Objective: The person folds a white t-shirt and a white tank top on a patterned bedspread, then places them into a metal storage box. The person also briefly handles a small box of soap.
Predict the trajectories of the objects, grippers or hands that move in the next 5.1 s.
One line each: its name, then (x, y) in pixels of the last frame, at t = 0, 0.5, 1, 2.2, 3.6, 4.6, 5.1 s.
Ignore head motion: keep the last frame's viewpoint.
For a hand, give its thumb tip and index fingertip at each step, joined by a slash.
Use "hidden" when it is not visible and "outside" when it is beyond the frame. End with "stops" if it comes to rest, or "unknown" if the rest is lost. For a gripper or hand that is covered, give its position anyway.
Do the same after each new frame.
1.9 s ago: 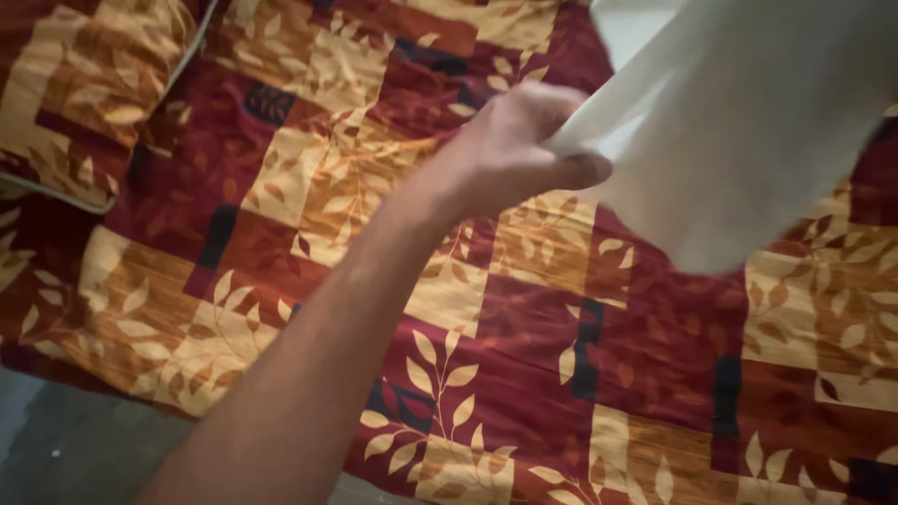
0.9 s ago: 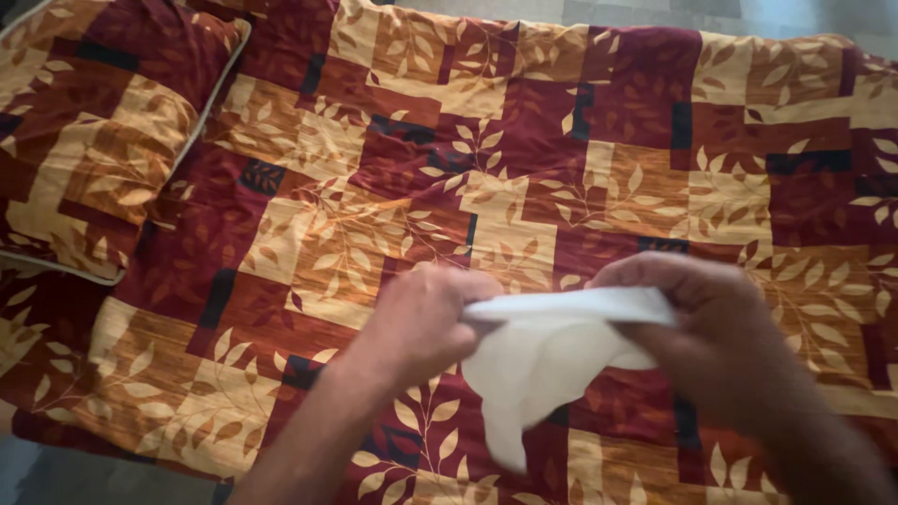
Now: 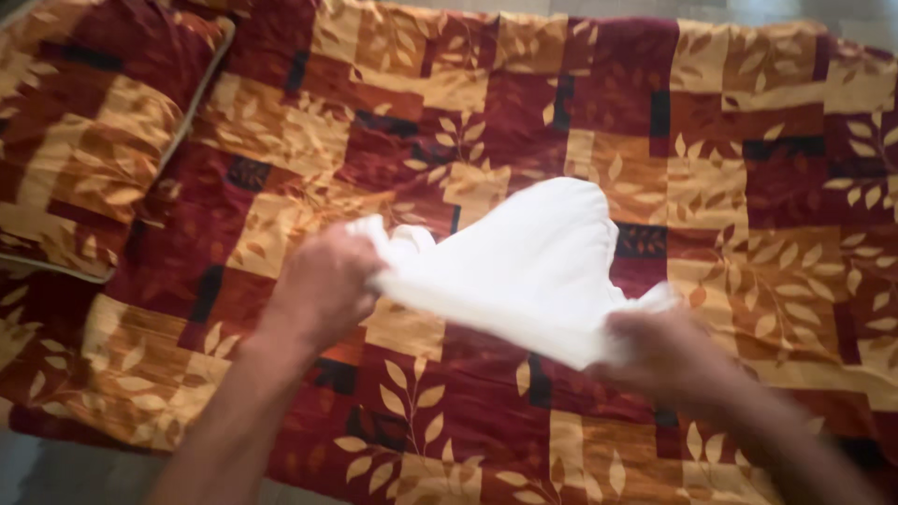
white tank top: (522, 274) (456, 323) (474, 333) (465, 277) (584, 267) (545, 283) (530, 273)
left hand: (378, 278)/(388, 274) (486, 466)/(488, 424) (461, 476)/(465, 471) (523, 273)/(524, 260) (480, 358)/(481, 360) (452, 419)/(425, 405) (427, 424)/(420, 431)
right hand: (603, 370)/(613, 360) (506, 465)/(502, 446) (562, 463)/(561, 455) (561, 356)/(559, 353) (755, 392)/(744, 379) (673, 439)/(668, 436) (664, 416)/(667, 430)

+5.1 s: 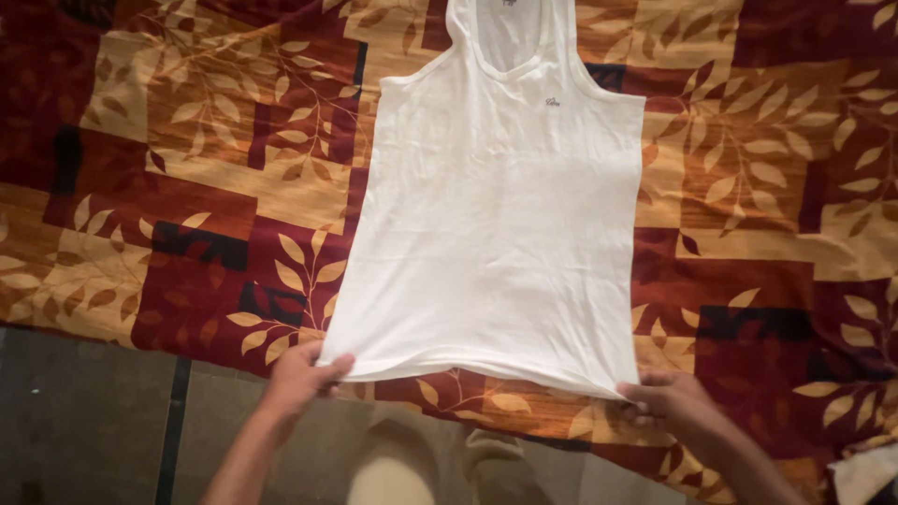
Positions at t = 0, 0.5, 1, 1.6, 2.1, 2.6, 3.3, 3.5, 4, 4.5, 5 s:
white tank top: (498, 208) (504, 206) (504, 206) (504, 206) (495, 186) (470, 171) (470, 252) (472, 262) (470, 276) (480, 264) (476, 265)
left hand: (349, 360)/(347, 365) (359, 270)/(362, 246) (493, 185)/(503, 148) (499, 119)/(497, 68) (497, 58)/(475, 18) (464, 67)/(462, 19) (430, 277)/(439, 265) (421, 298)/(431, 285) (419, 348)/(422, 347) (439, 353)/(435, 334) (445, 306)/(448, 287)
right hand: (626, 390)/(629, 404) (572, 314)/(591, 282) (536, 174)/(565, 134) (572, 130)/(599, 89) (538, 76)/(560, 35) (533, 67)/(538, 41) (495, 280)/(502, 257) (498, 312)/(496, 305) (491, 364)/(490, 351) (503, 347)/(498, 329) (488, 314)/(492, 290)

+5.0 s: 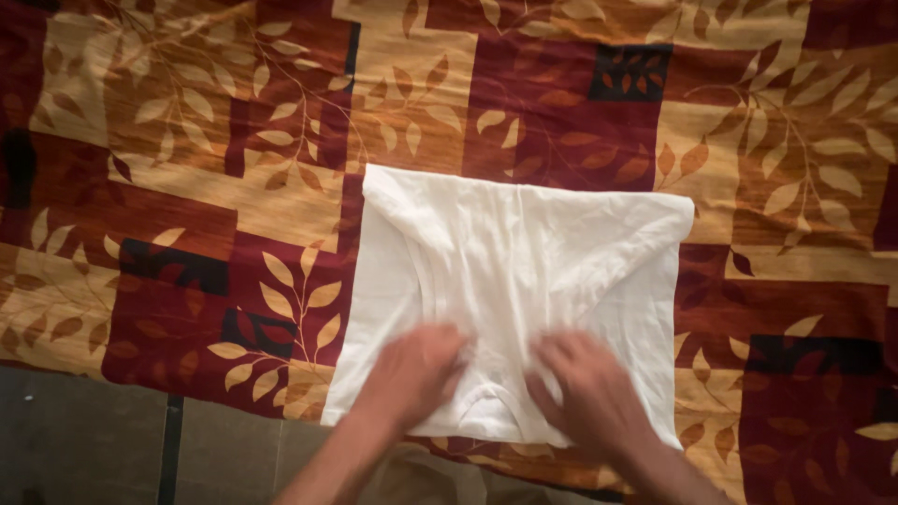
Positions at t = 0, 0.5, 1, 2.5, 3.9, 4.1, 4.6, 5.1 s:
white tank top: (512, 309) (512, 309) (506, 318) (470, 309) (482, 307) (482, 302) (464, 289) (449, 274)
left hand: (468, 368)/(471, 340) (442, 228)/(439, 184) (391, 204)/(371, 176) (550, 255)/(513, 260) (411, 386)/(404, 386) (434, 398)/(412, 397) (406, 382)/(381, 354) (417, 362)/(411, 357)
right hand: (527, 379)/(532, 344) (584, 246)/(608, 190) (631, 238)/(659, 236) (518, 217)/(522, 217) (468, 185)/(477, 181) (467, 181)/(477, 180) (465, 196)/(481, 157) (511, 309)/(514, 296)

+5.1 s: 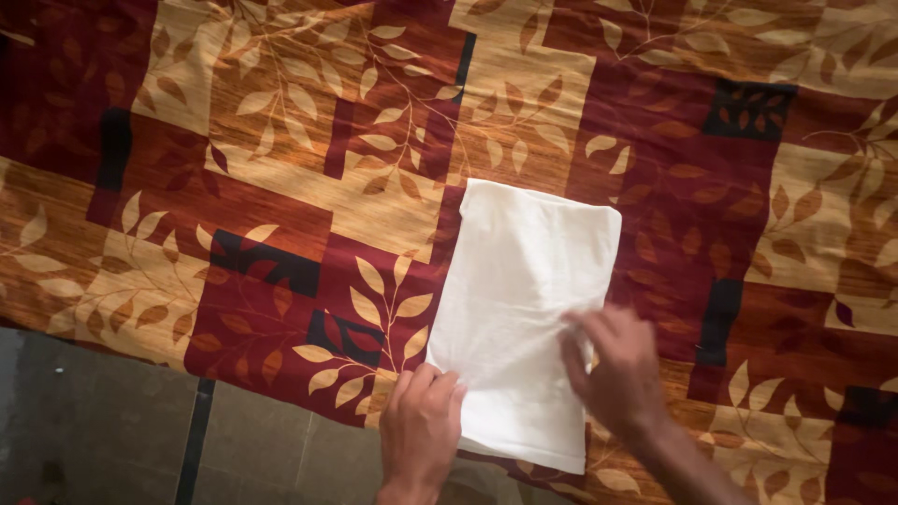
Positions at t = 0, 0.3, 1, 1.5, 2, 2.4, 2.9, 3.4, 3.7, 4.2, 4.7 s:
white tank top: (519, 323) (519, 323) (519, 323) (519, 323) (519, 323) (562, 291) (559, 293) (549, 304) (562, 304) stops
left hand: (462, 388)/(455, 383) (451, 384)/(444, 387) (319, 452)/(312, 455) (459, 392)/(464, 360) (545, 370)/(544, 317) (505, 427)/(522, 393) (475, 387)/(476, 372) (471, 361)/(462, 353) (468, 363)/(471, 358) (492, 412)/(496, 383) (472, 376)/(484, 365)
right hand: (560, 335)/(563, 322) (519, 382)/(517, 366) (536, 362)/(534, 372) (599, 338)/(603, 354) (588, 390)/(598, 358) (565, 448)/(566, 412) (576, 389)/(570, 374) (574, 386)/(581, 376) (584, 387)/(596, 384) (585, 392)/(587, 385) (577, 403)/(578, 389)

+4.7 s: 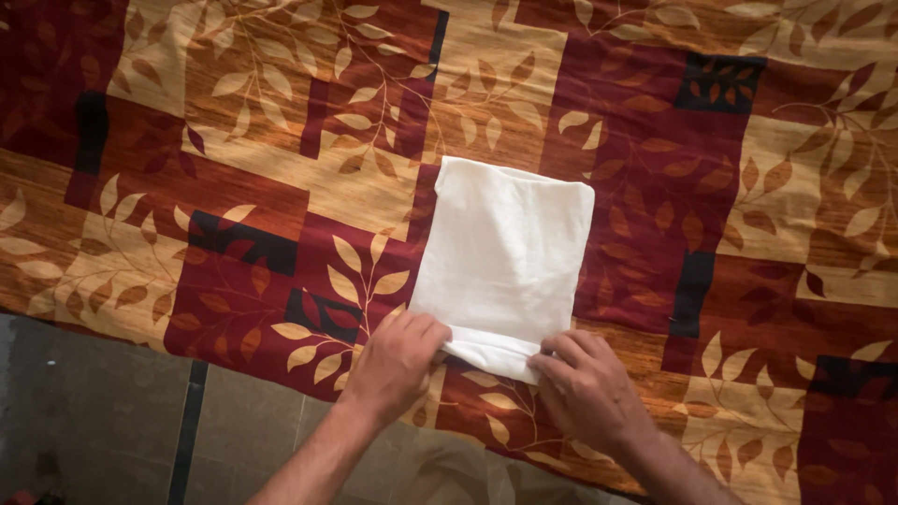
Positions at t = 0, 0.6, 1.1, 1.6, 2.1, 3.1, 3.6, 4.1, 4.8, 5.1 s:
white tank top: (502, 272) (499, 288) (493, 291) (493, 284) (496, 282) (503, 262) (536, 255) (550, 207) (548, 206) (549, 248)
left hand: (432, 350)/(443, 340) (427, 331)/(432, 323) (418, 360)/(436, 339) (414, 326)/(414, 316) (427, 301)/(407, 282) (432, 286)/(447, 264) (484, 262)/(506, 245) (512, 187)/(502, 167) (504, 222)/(526, 172) (555, 297)/(579, 206)
right hand: (535, 375)/(537, 361) (541, 352)/(551, 341) (525, 385)/(532, 357) (548, 341)/(542, 333) (558, 321)/(554, 320) (551, 314)/(553, 284) (573, 289)/(591, 261) (591, 215)/(597, 196) (564, 246)/(579, 192) (582, 264)/(575, 229)

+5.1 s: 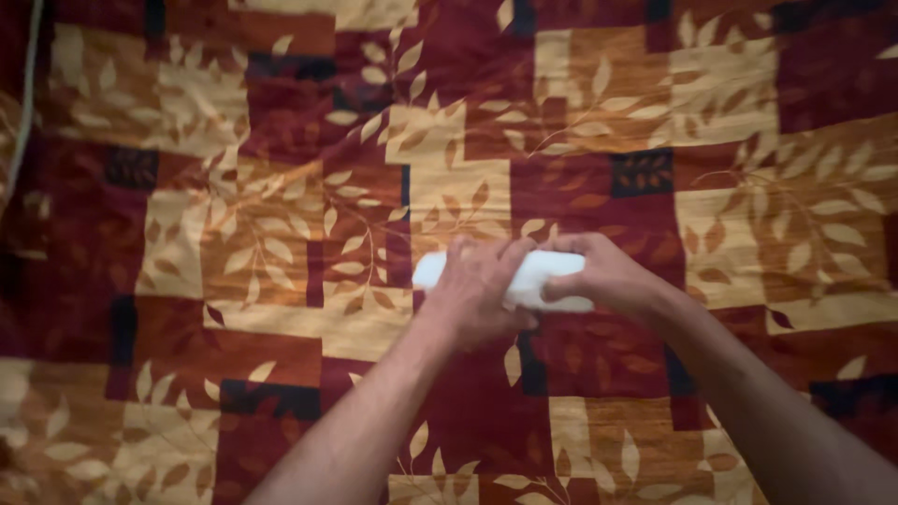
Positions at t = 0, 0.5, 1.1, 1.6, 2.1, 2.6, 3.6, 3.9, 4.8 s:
white tank top: (508, 279) (638, 399) outside hidden hidden hidden hidden hidden outside
left hand: (528, 323)/(531, 238) (673, 369)/(646, 334) outside unknown
right hand: (545, 288)/(535, 258) (665, 407)/(622, 364) outside unknown

